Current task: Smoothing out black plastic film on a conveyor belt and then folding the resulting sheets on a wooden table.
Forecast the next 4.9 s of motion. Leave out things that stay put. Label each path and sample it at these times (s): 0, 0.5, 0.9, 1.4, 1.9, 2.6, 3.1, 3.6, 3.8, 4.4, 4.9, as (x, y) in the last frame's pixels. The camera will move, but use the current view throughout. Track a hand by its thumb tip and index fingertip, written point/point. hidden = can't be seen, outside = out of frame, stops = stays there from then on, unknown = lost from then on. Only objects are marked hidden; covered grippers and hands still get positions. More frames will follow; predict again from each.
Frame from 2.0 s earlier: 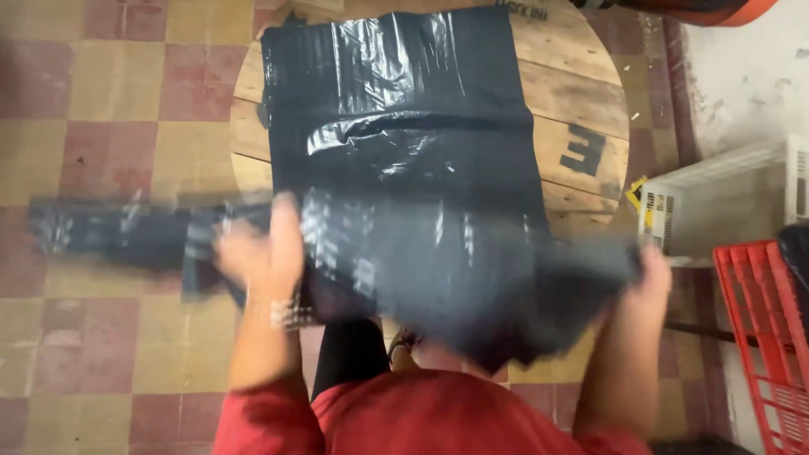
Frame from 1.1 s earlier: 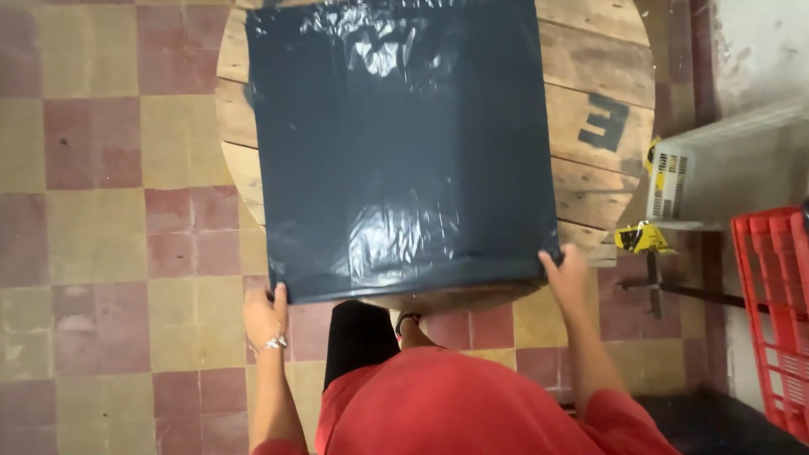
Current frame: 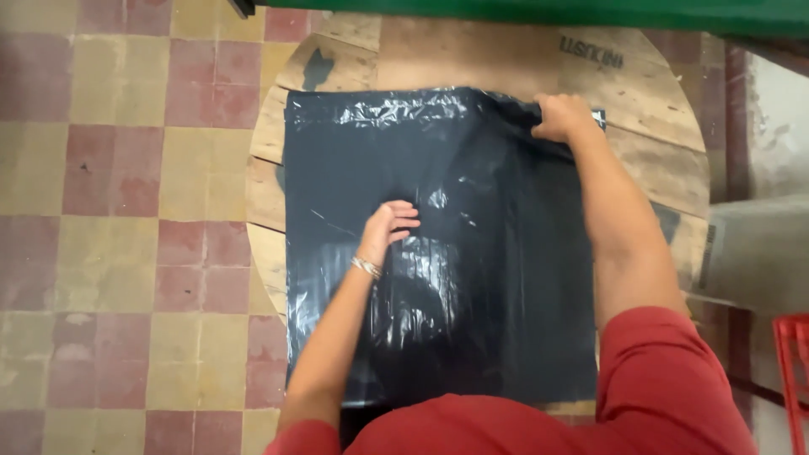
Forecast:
black plastic sheet bundle: (440, 250) (446, 322) (442, 338) (448, 346) (443, 349) (443, 338) (438, 313) (444, 320) (446, 298) (454, 304) (454, 309)
left hand: (387, 203)/(409, 203) (265, 234)/(227, 235) (297, 275)/(290, 260) (346, 298)/(328, 261) (386, 345)/(352, 307) (316, 426)/(339, 393) (304, 295)/(302, 291) (283, 368)/(272, 348) (304, 279)/(295, 276) (278, 323)/(273, 325) (338, 299)/(322, 258)
right hand: (531, 134)/(537, 108) (579, 344)/(572, 349) (563, 396)/(548, 394) (510, 404)/(519, 374) (482, 337)/(503, 294) (554, 417)/(543, 396) (550, 284)/(550, 277) (600, 347)/(598, 333) (589, 286)/(597, 261) (607, 284)/(622, 286) (547, 296)/(542, 251)

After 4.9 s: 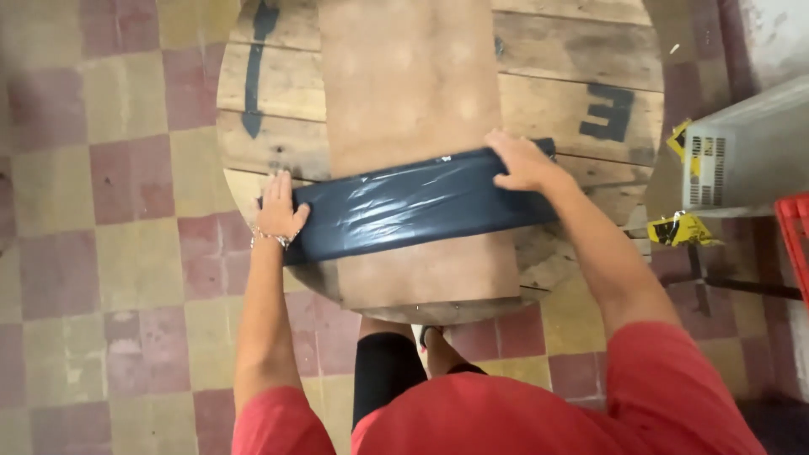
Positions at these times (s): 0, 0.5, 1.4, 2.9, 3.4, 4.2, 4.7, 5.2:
black plastic sheet bundle: (411, 202) (423, 244) outside outside outside outside outside outside
left hand: (305, 205)/(288, 174) (287, 256)/(263, 240) outside outside outside outside outside outside
right hand: (494, 177)/(485, 138) (526, 255)/(524, 240) outside outside outside outside outside outside

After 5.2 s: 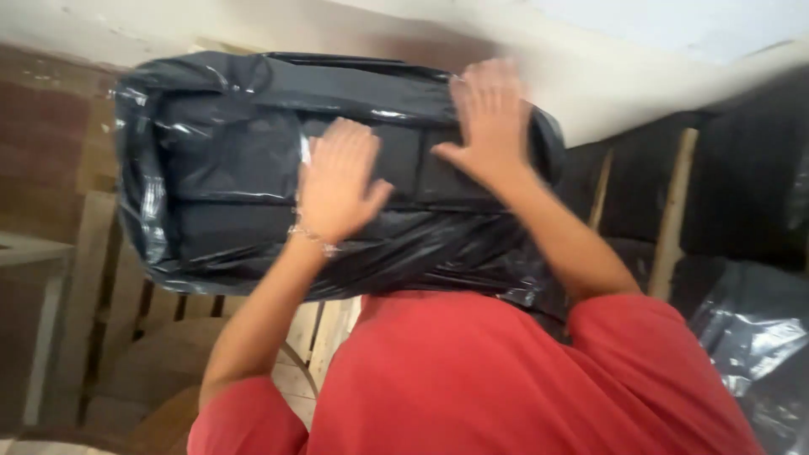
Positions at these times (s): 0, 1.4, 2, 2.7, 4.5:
left hand: (385, 187)/(374, 140) outside outside outside outside
right hand: (437, 153)/(457, 76) outside outside outside outside

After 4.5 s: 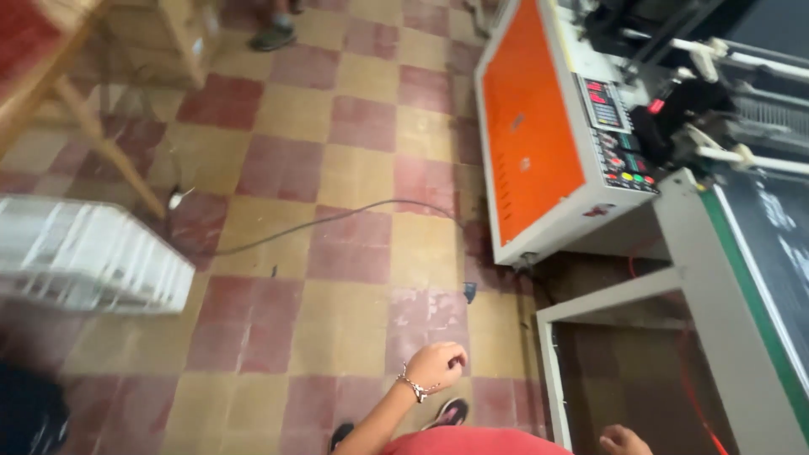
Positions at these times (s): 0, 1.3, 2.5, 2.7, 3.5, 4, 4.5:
black plastic film: (777, 240) outside outside outside outside outside outside
left hand: (453, 364)/(463, 366) outside outside outside outside outside outside
right hand: (598, 437)/(600, 431) outside outside outside outside outside outside

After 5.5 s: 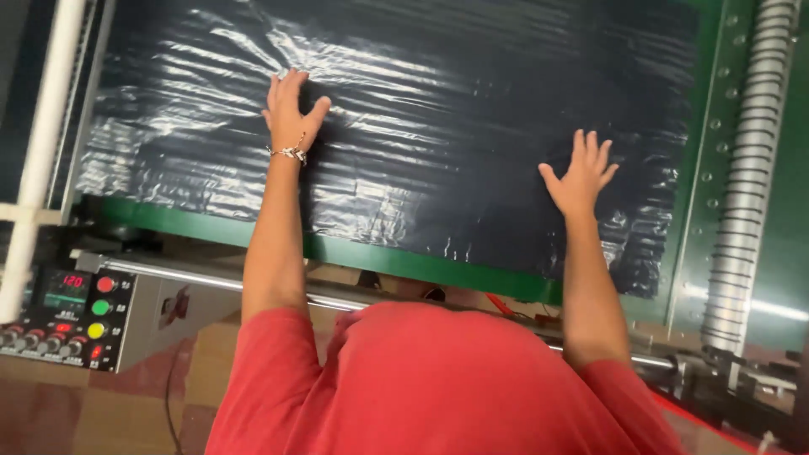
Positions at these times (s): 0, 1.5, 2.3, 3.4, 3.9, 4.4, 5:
black plastic film: (392, 126) (410, 115) (430, 133) (416, 121) (423, 130) (419, 128) (409, 118)
left hand: (327, 101)/(310, 77) (461, 196)/(456, 147) (194, 81)/(197, 66) (357, 109)/(328, 75) (198, 73)/(189, 56) (336, 84)/(304, 49) (360, 91)/(336, 58)
right hand: (542, 166)/(581, 133) (580, 153)/(622, 136) (333, 265)/(322, 202) (547, 142)/(579, 124) (326, 268)/(312, 200) (444, 143)/(474, 101) (544, 142)/(577, 114)

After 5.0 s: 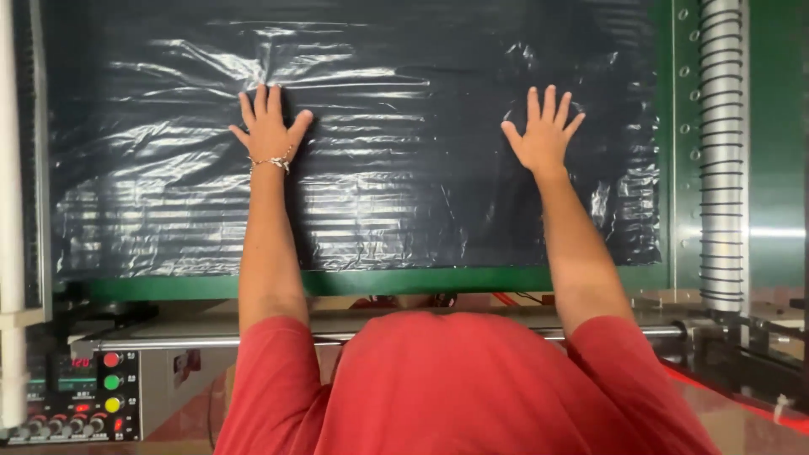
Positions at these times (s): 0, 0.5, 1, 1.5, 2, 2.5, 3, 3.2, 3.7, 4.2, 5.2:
left hand: (309, 115)/(278, 87) (148, 144)/(129, 125) (222, 133)/(198, 120) (300, 158)/(268, 127) (242, 127)/(224, 114) (164, 122)/(158, 119) (333, 136)/(304, 102) (339, 135)/(307, 101) (316, 117)/(290, 92) (178, 151)/(171, 138) (310, 157)/(275, 125)
right hand: (506, 125)/(533, 89) (336, 237)/(337, 176) (365, 228)/(357, 178) (533, 160)/(560, 129) (419, 196)/(422, 154) (342, 297)/(306, 250) (478, 160)/(496, 120) (555, 136)/(582, 107) (534, 96)/(562, 64) (345, 298)/(319, 246) (494, 155)/(522, 119)

